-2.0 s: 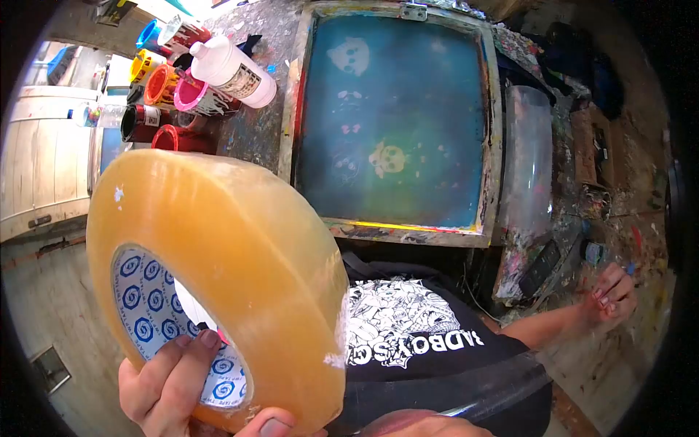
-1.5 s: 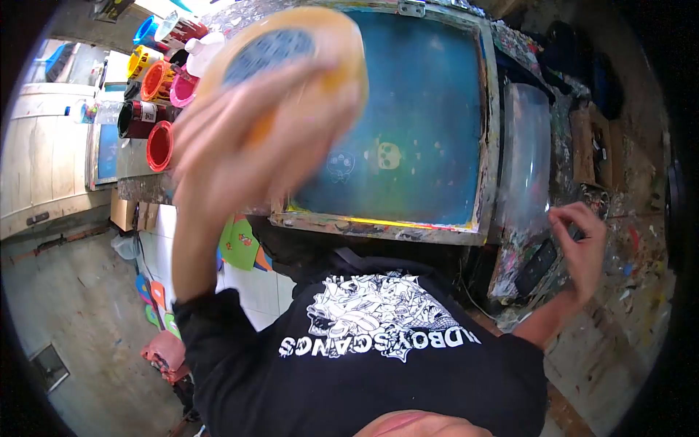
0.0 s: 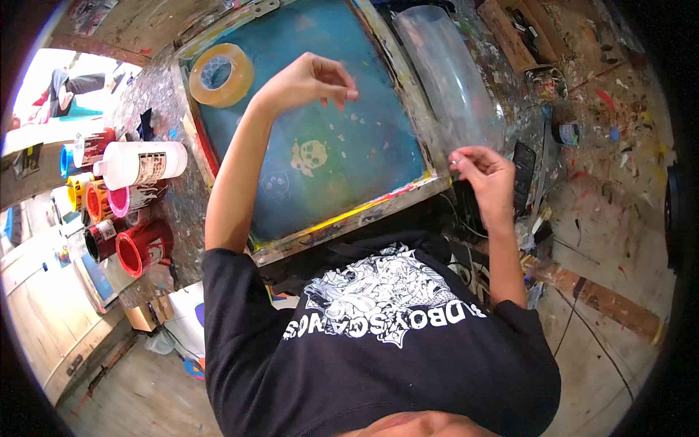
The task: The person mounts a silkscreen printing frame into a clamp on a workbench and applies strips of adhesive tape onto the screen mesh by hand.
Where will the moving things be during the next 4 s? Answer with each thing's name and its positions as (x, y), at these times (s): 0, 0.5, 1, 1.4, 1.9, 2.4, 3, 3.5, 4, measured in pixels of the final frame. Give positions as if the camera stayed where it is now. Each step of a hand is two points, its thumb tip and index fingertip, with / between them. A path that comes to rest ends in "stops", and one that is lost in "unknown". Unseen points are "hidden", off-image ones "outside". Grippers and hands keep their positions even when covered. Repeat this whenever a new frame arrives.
clear tape strip: (402, 129) (389, 119) (386, 124) (386, 125) (385, 128) (387, 129) (386, 126) (381, 128) hidden
left hand: (353, 98)/(350, 97) (357, 78)/(352, 78) (357, 77)/(356, 69) (358, 80)/(356, 63) (359, 80)/(355, 64) (360, 84)/(356, 67) (359, 68)/(350, 56) (385, 97)/(365, 68) (252, 79)/(225, 61)
right hand: (455, 157)/(453, 153) (412, 169)/(418, 164) (407, 174)/(427, 163) (408, 175)/(427, 162) (407, 175)/(425, 161) (406, 176)/(422, 159) (415, 164)/(421, 152) (387, 200)/(401, 195) (307, 76)/(314, 64)

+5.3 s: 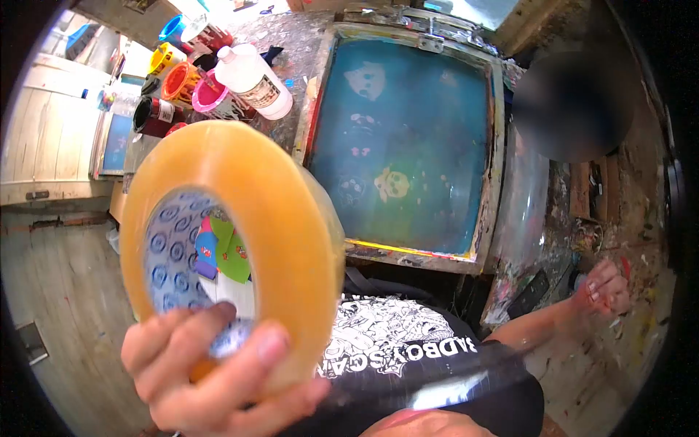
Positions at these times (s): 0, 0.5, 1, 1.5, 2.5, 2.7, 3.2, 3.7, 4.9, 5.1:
roll of yellowish clear tape: (232, 257) (255, 285) (365, 72) (375, 83) stops
clear tape strip: (459, 385) (497, 260) (502, 244) (510, 211) (475, 208) (473, 210) (472, 210) (472, 205) hidden hidden
left hand: (297, 385)/(323, 380) (314, 420)/(364, 425) (404, 87)/(405, 74) (464, 220)/(470, 202) (479, 163)/(483, 157) (481, 167)/(484, 152) (479, 169)/(484, 151) (478, 162)/(489, 148) (459, 134)/(461, 112) (405, 108)/(405, 86)
right hand: (596, 312)/(599, 300) (527, 246)/(521, 247) (539, 245)/(546, 237) (546, 224)/(548, 220) (469, 251)/(477, 253) (466, 253)/(481, 257) (462, 251)/(482, 252) (470, 251)/(486, 239) (458, 179)/(467, 182) (427, 97)/(435, 72)

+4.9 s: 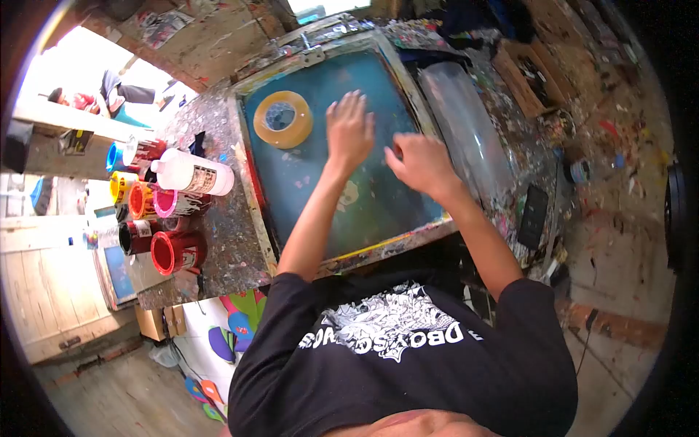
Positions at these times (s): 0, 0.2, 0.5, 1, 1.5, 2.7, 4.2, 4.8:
roll of yellowish clear tape: (283, 119) (283, 117) (282, 137) (301, 270) (241, 344) (288, 146) stops
clear tape strip: hidden hidden hidden (398, 259) (482, 383) (473, 200) (393, 236) (392, 232)
left hand: (369, 118)/(360, 99) (310, 128)/(299, 110) (303, 162)/(283, 150) (333, 279)/(306, 264) outside/(321, 410) (410, 232)/(416, 204) (352, 244)/(351, 243) (346, 246)/(346, 244)
right hand: (386, 157)/(398, 154) (328, 104)/(321, 81) (322, 132)/(314, 121) (469, 218)/(469, 221) (579, 267)/(585, 264) (526, 175)/(526, 167) (437, 217)/(432, 214) (441, 214)/(438, 211)

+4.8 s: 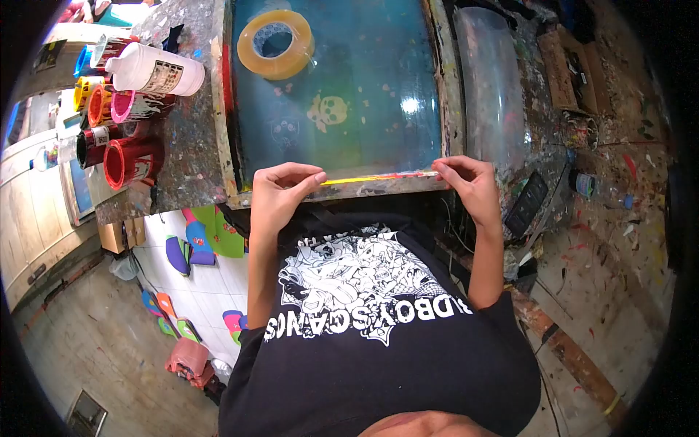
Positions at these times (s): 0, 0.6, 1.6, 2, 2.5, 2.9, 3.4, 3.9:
roll of yellowish clear tape: (275, 44) (275, 44) (275, 44) (275, 44) (278, 41) (283, 177) (212, 310) (185, 315)
clear tape strip: hidden hidden hidden hidden hidden (356, 160) (475, 345) (481, 337)
left hand: (320, 177)/(321, 173) (326, 166)/(319, 163) (325, 172)/(306, 158) (379, 199)/(360, 181) (305, 71)/(285, 45) (296, 189)/(266, 183) (340, 426)/(355, 426) outside
right hand: (441, 168)/(438, 163) (429, 161)/(433, 158) (423, 159)/(433, 145) (400, 176)/(414, 176) (333, 39)/(329, 28) (396, 141)/(392, 142) (588, 272)/(584, 265) (569, 233)/(565, 231)

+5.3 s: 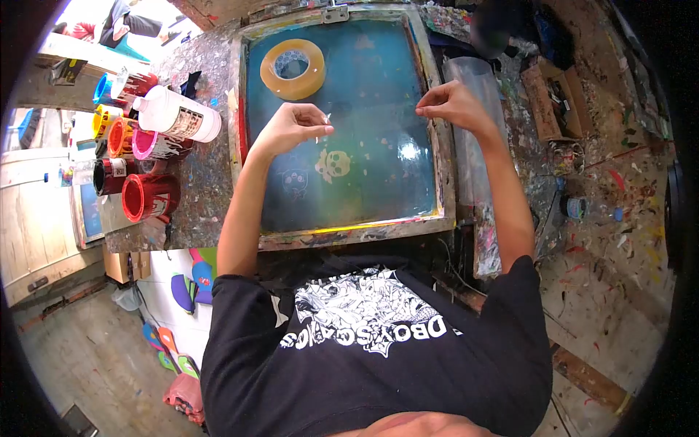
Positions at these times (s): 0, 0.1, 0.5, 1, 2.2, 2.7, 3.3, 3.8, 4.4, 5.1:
roll of yellowish clear tape: (293, 69) (293, 69) (293, 69) (293, 69) (293, 69) (293, 69) (293, 69) (292, 94) (213, 227) (216, 186)
clear tape strip: hidden hidden hidden hidden hidden hidden hidden hidden (423, 280) (469, 195)
left hand: (334, 133)/(327, 128) (330, 129)/(324, 126) (324, 127)/(318, 121) (326, 128)/(313, 119) (319, 123)/(306, 112) (357, 145)/(341, 118) (317, 131)/(297, 108) (306, 126)/(290, 103) (298, 317)/(274, 260) (280, 268)/(256, 234)
right hand: (418, 114)/(418, 109) (417, 115)/(418, 110) (422, 119)/(419, 108) (422, 118)/(422, 101) (420, 110)/(419, 101) (391, 132)/(409, 109) (360, 66)/(359, 46) (334, 91)/(329, 83) (543, 244)/(543, 244) (505, 184)/(506, 176)

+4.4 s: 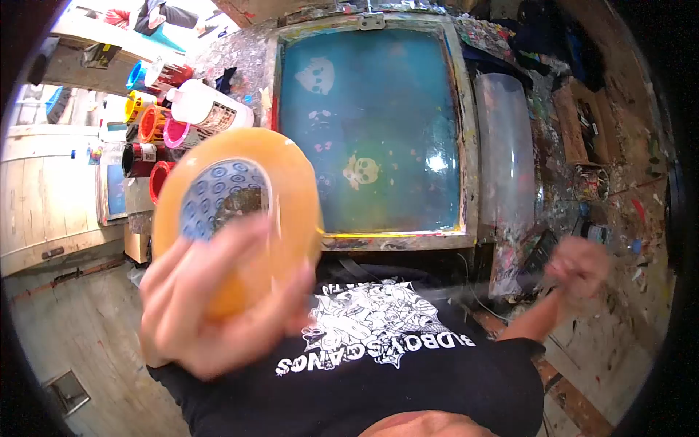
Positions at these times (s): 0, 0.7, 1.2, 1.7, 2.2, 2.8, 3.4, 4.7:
roll of yellowish clear tape: (237, 224) (244, 186) (313, 61) stops
clear tape strip: (437, 295) (491, 215) (444, 161) (401, 120) (401, 117) (402, 115) (399, 119) hidden
left hand: (309, 317)/(292, 262) (297, 270)/(277, 237) (356, 66)/(342, 50) (362, 143)/(361, 134) (352, 125)/(349, 120) (353, 124)/(344, 115) (353, 126)/(339, 116) (332, 87)/(321, 70)
right hand: (558, 272)/(559, 271) (528, 207)/(530, 199) (461, 104)/(468, 105) (442, 106)/(442, 103) (450, 111)/(449, 108) (451, 118)/(450, 114) (449, 119)/(450, 117) (351, 64)/(338, 46)

